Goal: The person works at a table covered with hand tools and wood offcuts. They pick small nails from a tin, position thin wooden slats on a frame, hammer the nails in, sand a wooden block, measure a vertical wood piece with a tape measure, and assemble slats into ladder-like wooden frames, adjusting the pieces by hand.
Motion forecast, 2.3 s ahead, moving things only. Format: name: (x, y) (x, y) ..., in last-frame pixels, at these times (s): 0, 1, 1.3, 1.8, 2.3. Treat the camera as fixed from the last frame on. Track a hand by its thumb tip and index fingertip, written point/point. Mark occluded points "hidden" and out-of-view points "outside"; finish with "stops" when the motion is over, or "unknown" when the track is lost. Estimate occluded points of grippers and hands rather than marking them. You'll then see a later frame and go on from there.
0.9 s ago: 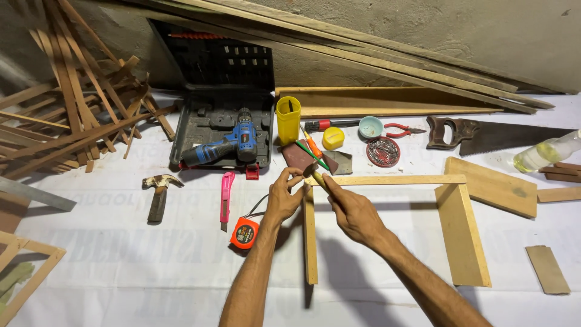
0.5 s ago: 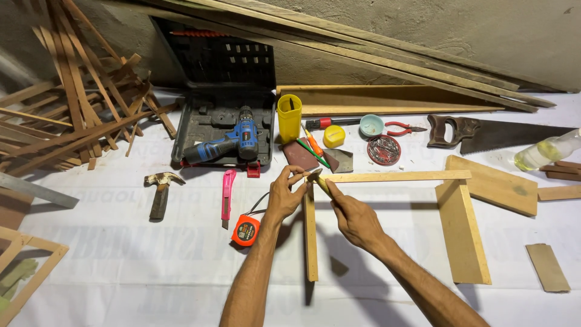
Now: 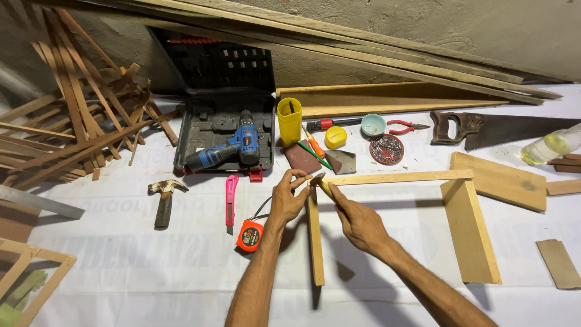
small hammer with yellow and black handle: (326, 189) (334, 186) (333, 183) (327, 185) (398, 182)
left hand: (312, 187)/(303, 177) (312, 186)/(304, 176) (311, 186)/(303, 177) (312, 187)/(303, 177) (315, 183)/(306, 159)
right hand: (338, 211)/(331, 184) (340, 206)/(337, 179) (343, 204)/(342, 173) (338, 207)/(332, 181) (397, 189)/(396, 172)

